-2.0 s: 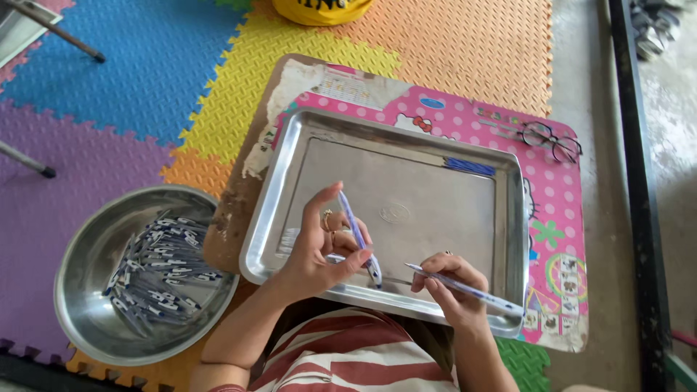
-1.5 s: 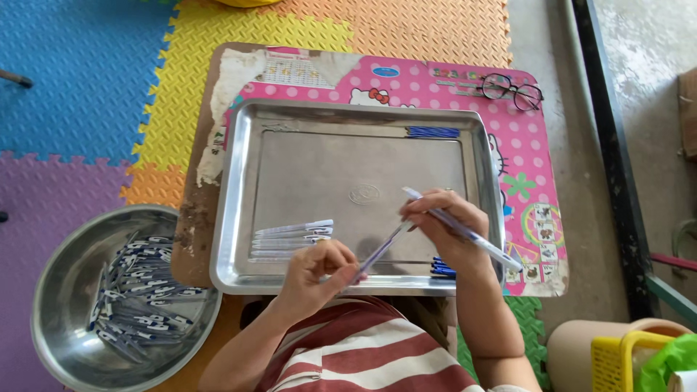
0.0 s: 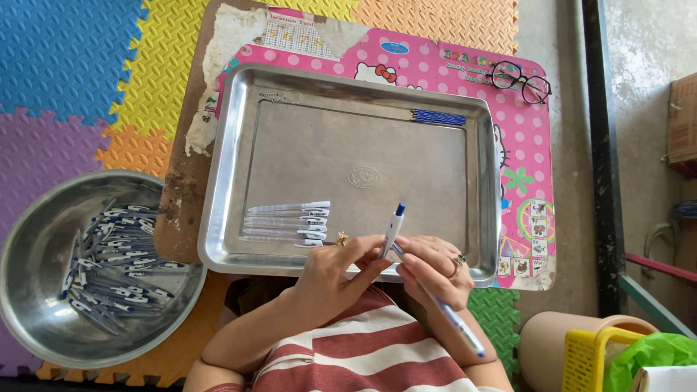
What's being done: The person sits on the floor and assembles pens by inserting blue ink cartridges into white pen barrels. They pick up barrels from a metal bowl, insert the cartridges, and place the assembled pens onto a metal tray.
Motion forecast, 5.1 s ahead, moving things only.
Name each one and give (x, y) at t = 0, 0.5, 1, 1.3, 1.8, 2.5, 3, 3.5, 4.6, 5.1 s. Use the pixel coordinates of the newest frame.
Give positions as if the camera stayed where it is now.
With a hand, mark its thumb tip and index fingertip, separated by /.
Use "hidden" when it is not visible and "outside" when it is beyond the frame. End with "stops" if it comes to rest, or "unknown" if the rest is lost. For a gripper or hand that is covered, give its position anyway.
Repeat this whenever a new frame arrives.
white and blue pen: (438, 302) (442, 225) (470, 192) (542, 189) (480, 253) (461, 261) (438, 234) (410, 255) (399, 260) (403, 268)
white pen barrel: (392, 235) (385, 247) (383, 267) (374, 275) (343, 256) (331, 262) (346, 245) (346, 192) (325, 170) (318, 211)
blue pen plunger: (400, 210) (407, 212) (425, 200) (486, 182) (446, 233) (443, 243) hidden hidden hidden hidden
blue ink cartridge: hidden hidden hidden (421, 243) (381, 218) (375, 218) (370, 222) (366, 226) (363, 238) (348, 241)
left hand: (387, 263)/(385, 241) (390, 267)/(394, 248) (387, 284)/(406, 273) (378, 293)/(392, 285) (360, 272)/(376, 254) (355, 265)/(369, 252) (341, 226)/(365, 208) (346, 176)/(352, 170) (328, 144)/(336, 151) (321, 200)/(337, 207)
right hand: (399, 266)/(407, 258) (408, 221)/(407, 208) (438, 163)/(420, 178) (520, 161)/(495, 161) (462, 240)/(456, 231) (445, 248)/(442, 237) (409, 224)/(408, 220) (379, 244)/(375, 227) (370, 252)/(360, 226) (374, 257)/(363, 237)

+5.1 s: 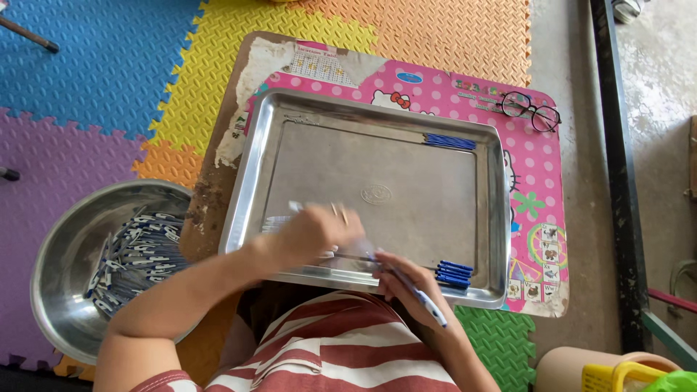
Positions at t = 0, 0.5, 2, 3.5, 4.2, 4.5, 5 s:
white and blue pen: (412, 289) (448, 284) (341, 219) (449, 154) (493, 251) (422, 261) (458, 225)
white pen barrel: (332, 231) hidden (294, 207) (304, 207) stops
white pen barrel: hidden hidden hidden hidden (91, 218) (263, 208) (369, 229)
blue ink cartridge: (359, 259) hidden hidden (436, 139) hidden hidden hidden
left hand: (336, 219)/(351, 226) (325, 115)/(323, 100) (130, 213)/(112, 209) (181, 283)/(184, 279) (97, 217)/(30, 192) (261, 215)/(219, 175) (372, 242)/(379, 239)
right hand: (384, 276)/(374, 256) (424, 265)/(421, 255) (326, 212)/(318, 199) (454, 139)/(449, 134) (477, 231)/(454, 217) (396, 244)/(381, 229) (411, 201)/(412, 196)

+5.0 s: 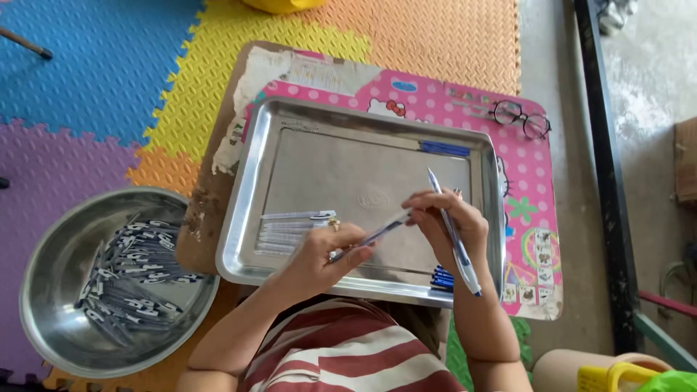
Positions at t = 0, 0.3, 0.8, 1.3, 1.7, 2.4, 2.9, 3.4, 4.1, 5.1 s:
white and blue pen: (454, 234) (450, 243) (473, 276) (454, 275) (446, 256) (431, 295) (436, 293) (410, 300) (447, 278) (491, 282)
white pen barrel: (368, 238) (396, 241) (382, 252) (381, 257) (391, 251) (383, 253) (378, 253) (375, 230) (398, 268) (356, 271)
blue pen plunger: hidden hidden (386, 210) (386, 221) (397, 229) (392, 214) (388, 222) (383, 204) (420, 252) (458, 260)
left hand: (371, 252)/(378, 249) (383, 259)/(401, 244) (379, 264)/(396, 249) (380, 270)/(394, 253) (388, 276)/(391, 253) (386, 268)/(394, 251) (377, 266)/(390, 252) (369, 249)/(376, 230) (390, 281)/(402, 258) (351, 275)/(365, 251)
right hand: (408, 211)/(409, 206) (405, 229)/(398, 215) (430, 268)/(410, 250) (406, 266)/(410, 260) (416, 259)/(414, 254) (395, 266)/(397, 261) (395, 267)/(396, 262) (383, 253)/(381, 250) (425, 253)/(410, 243) (472, 266)/(473, 259)

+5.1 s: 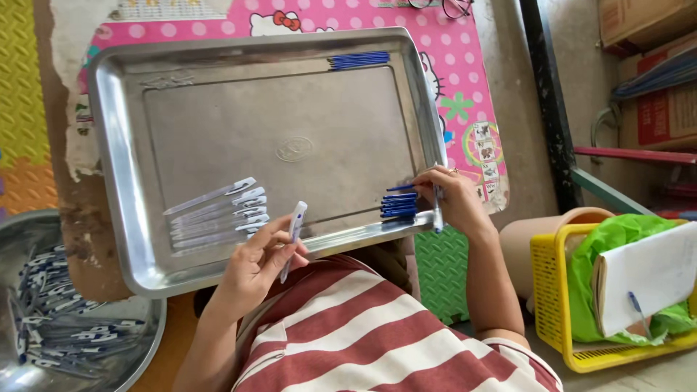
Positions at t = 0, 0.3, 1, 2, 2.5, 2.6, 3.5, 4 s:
white and blue pen: (438, 200) (420, 198) (415, 213) (360, 220) (370, 225) (369, 226) (398, 107) (385, 69)
white pen barrel: (293, 242) (299, 242) (310, 237) (249, 159) (271, 229) (265, 233) (211, 208) (179, 193)
blue ink cartridge: hidden hidden hidden (303, 209) (317, 221) (314, 222) (366, 84) (354, 56)
left hand: (289, 248)/(297, 217) (296, 251)/(302, 220) (310, 249)/(323, 217) (248, 129)/(259, 130) (293, 210)/(291, 213) (291, 217)/(286, 226) (98, 53)/(110, 38) (176, 198)/(165, 190)
right hand: (417, 189)/(416, 182) (404, 191)/(397, 179) (380, 199)/(374, 187) (326, 217)/(308, 199) (336, 219)/(321, 215) (340, 223)/(324, 218) (386, 84)/(385, 83) (368, 59)/(365, 45)

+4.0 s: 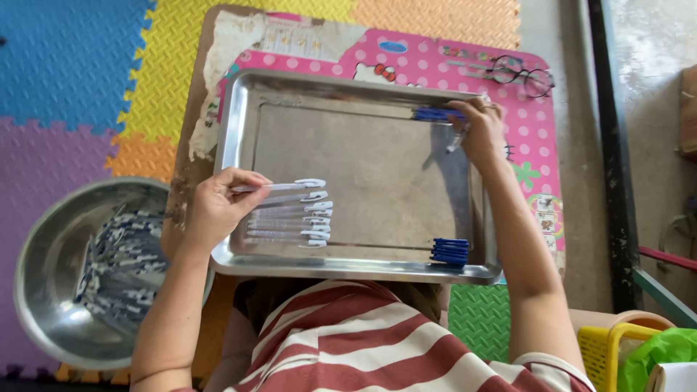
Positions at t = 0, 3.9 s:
white and blue pen: (464, 128) (464, 283)
left hand: (267, 192)/(261, 183) (366, 275)/(376, 260)
right hand: (450, 117)/(450, 104) (432, 263)/(425, 257)

